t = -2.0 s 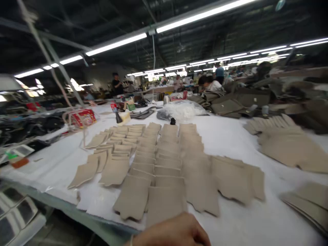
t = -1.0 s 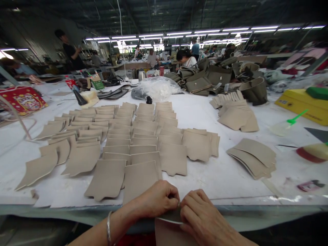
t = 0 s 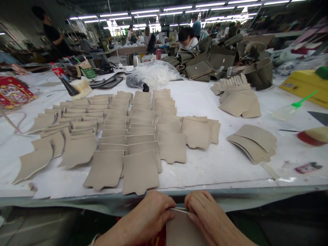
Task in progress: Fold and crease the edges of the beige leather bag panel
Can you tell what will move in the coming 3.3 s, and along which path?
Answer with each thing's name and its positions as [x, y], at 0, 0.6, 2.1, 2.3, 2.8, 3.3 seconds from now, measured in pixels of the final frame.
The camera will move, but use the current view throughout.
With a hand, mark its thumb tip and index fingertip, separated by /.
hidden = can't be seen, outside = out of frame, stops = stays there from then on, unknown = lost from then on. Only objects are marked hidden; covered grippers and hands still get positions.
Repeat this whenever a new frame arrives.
beige leather bag panel: [183, 231] [184, 235] [202, 244] [201, 243] [195, 236] [188, 238]
left hand: [173, 216]/[170, 225] [177, 216]/[174, 228] [195, 224]/[197, 232] [196, 224]/[198, 233] [176, 214]/[181, 220] [180, 216]/[180, 224]
right hand: [194, 209]/[188, 217] [193, 213]/[190, 224] [205, 229]/[212, 232] [203, 223]/[213, 232] [207, 220]/[210, 229] [184, 214]/[192, 231]

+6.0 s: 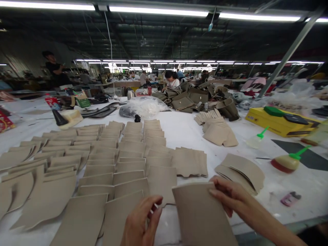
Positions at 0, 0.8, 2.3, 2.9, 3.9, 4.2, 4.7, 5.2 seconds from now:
beige leather bag panel: [202, 215] outside outside outside outside outside outside outside
right hand: [208, 188]/[212, 196] outside outside outside outside outside outside outside

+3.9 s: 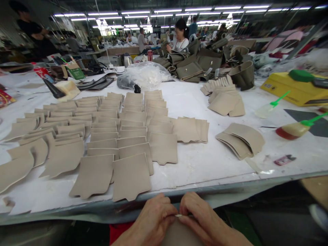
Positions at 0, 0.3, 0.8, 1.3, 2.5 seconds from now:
beige leather bag panel: [179, 233] [181, 234] [181, 235] [185, 239] [185, 236]
left hand: [174, 217]/[177, 226] [173, 217]/[178, 229] [170, 219]/[176, 224] [179, 225]/[184, 230] [182, 213]/[186, 224]
right hand: [183, 216]/[185, 222] [184, 221]/[184, 221] [192, 219]/[194, 225] [196, 223]/[197, 228] [191, 217]/[199, 224]

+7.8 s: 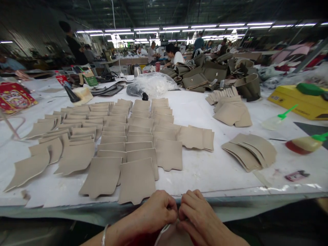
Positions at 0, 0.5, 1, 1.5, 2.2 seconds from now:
beige leather bag panel: [174, 236] [175, 232] [175, 235] outside outside
left hand: [172, 216]/[176, 222] [183, 206]/[173, 210] [165, 226]/[168, 225] [166, 227]/[165, 244] [173, 231]/[177, 237]
right hand: [183, 218]/[183, 222] [191, 220]/[192, 230] [187, 218]/[178, 222] [186, 224]/[183, 236] [188, 228]/[184, 226]

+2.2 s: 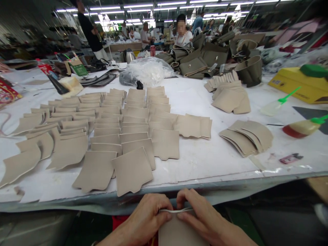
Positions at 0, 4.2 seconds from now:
beige leather bag panel: [179, 230] [261, 131]
beige leather bag panel: [188, 126] [152, 239]
left hand: [169, 216]/[173, 221] [153, 209]/[158, 218]

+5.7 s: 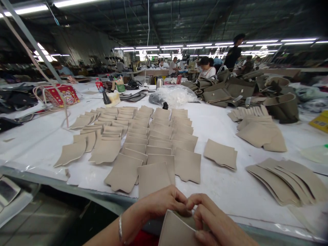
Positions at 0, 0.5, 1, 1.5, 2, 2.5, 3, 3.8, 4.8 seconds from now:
beige leather bag panel: [177, 231] [176, 237] outside outside outside outside outside outside outside
left hand: [193, 212]/[184, 218] [169, 225]/[172, 232] [173, 226]/[170, 243] [179, 236]/outside [181, 235]/outside [179, 235]/[180, 245] [187, 238]/outside [173, 230]/[176, 240] [174, 238]/outside
right hand: [196, 227]/[201, 237] [190, 223]/[191, 233] [190, 227]/[186, 236] [192, 232]/[190, 242] [188, 239]/[189, 243] [194, 238]/outside [200, 239]/outside [187, 237]/outside [179, 237]/outside

